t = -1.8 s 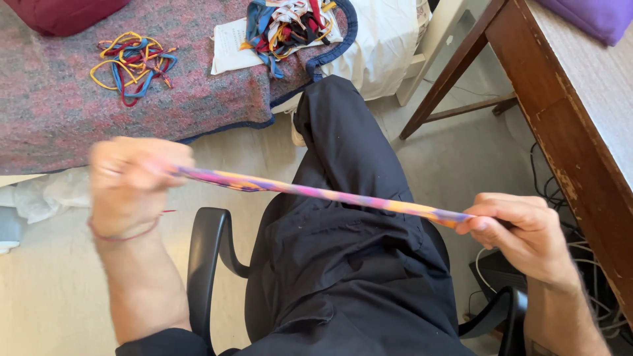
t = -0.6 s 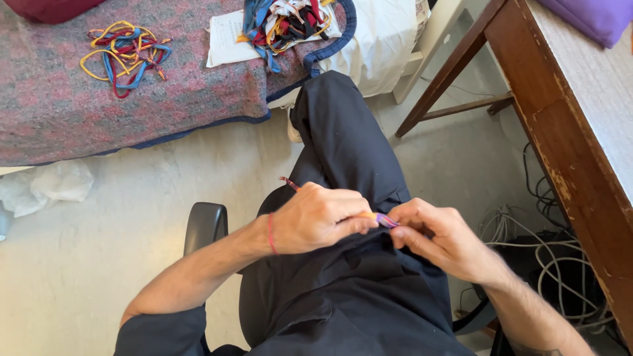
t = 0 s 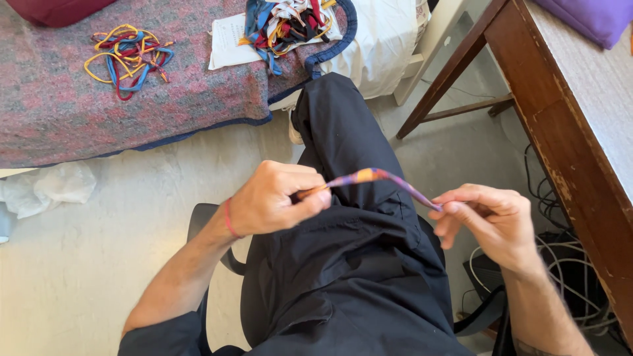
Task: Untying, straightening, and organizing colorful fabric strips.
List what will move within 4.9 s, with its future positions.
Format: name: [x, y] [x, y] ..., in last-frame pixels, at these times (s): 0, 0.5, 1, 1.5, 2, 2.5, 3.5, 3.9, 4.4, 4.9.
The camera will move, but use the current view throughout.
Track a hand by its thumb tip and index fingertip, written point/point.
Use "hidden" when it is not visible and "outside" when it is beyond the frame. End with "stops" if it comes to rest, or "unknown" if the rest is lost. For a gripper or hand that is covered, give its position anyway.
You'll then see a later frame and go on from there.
purple and orange patterned fabric cord: [364, 175] [299, 192] [310, 206] stops
left hand: [327, 194]/[306, 205] [391, 234]/[388, 215] [390, 228]/[390, 247] [394, 234]/[388, 256] [395, 227]/[388, 254] [393, 224]/[384, 254] [394, 228]/[387, 256] stops
right hand: [443, 207]/[435, 205] [398, 226]/[396, 216] [398, 243]/[396, 227] [398, 240]/[395, 229] [397, 231]/[393, 223] [397, 227]/[392, 224] [408, 223]/[401, 216] [405, 221]/[405, 223] stops

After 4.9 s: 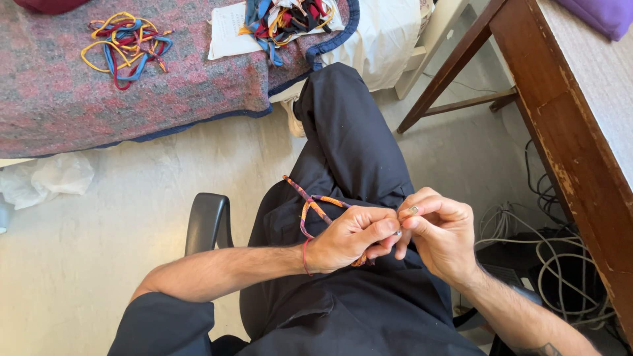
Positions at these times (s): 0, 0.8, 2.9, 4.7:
purple and orange patterned fabric cord: [312, 202] [311, 201] [305, 194] [273, 23]
left hand: [399, 221]/[388, 251] [396, 219]/[395, 237] [399, 236]/[401, 229] [222, 33]/[216, 25]
right hand: [405, 217]/[404, 215] [412, 213]/[404, 214] [553, 145]/[571, 137] [285, 32]/[286, 47]

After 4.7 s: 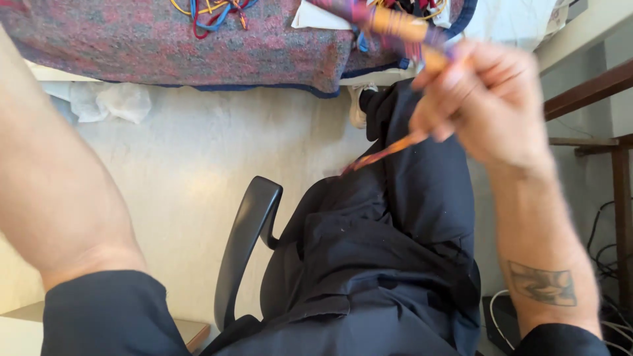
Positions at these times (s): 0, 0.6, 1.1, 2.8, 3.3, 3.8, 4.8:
purple and orange patterned fabric cord: [401, 28] [344, 49] hidden outside stops
left hand: [362, 53]/[351, 32] [320, 42]/[337, 41] outside unknown
right hand: [439, 70]/[428, 83] outside [349, 105]/[342, 99] [363, 93]/[362, 95] [364, 98]/[364, 97] outside outside

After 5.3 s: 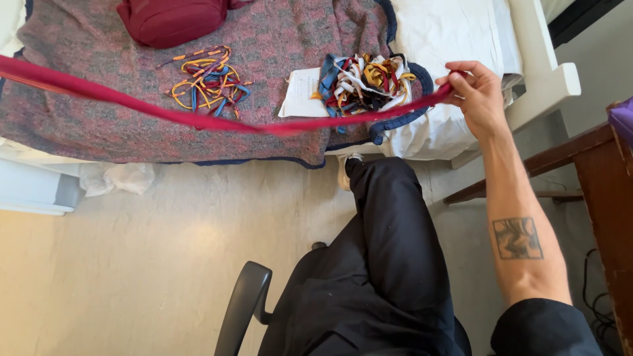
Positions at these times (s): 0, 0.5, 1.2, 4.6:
wide red fabric strip: [228, 125] [315, 226] [365, 200] [346, 76]
right hand: [452, 77]/[446, 70] [442, 149]/[446, 83] [492, 143]/[503, 75] outside

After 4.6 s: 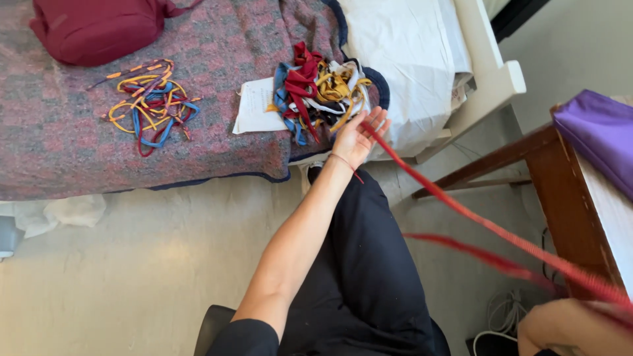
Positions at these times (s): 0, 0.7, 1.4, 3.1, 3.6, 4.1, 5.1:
narrow red fabric strip: [485, 223] [376, 355] outside outside outside outside outside
left hand: [366, 110]/[373, 112] [384, 243]/[407, 242] [349, 349]/[342, 315] outside outside outside outside
right hand: outside/[602, 226] [438, 309]/[425, 296] [390, 303]/[394, 296] unknown

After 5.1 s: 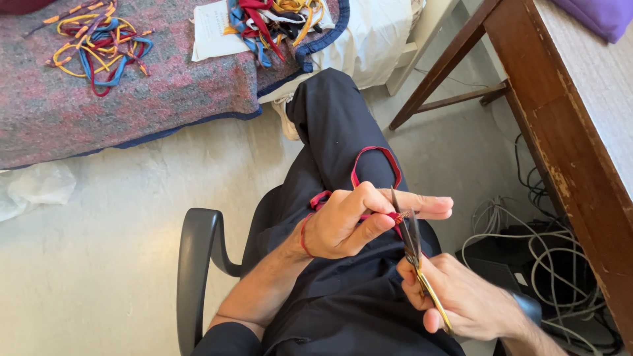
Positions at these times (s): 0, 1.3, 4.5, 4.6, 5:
narrow red fabric strip: [356, 181] [361, 194] [373, 210] [371, 210] [366, 215]
gold-handled scissors: [417, 265] [539, 296] hidden hidden hidden
left hand: [383, 218]/[379, 218] [404, 231]/[400, 236] [336, 177]/[340, 174] [337, 179]/[341, 175] [339, 186]/[343, 185]
right hand: [432, 322]/[413, 293] [430, 252]/[512, 239] unknown

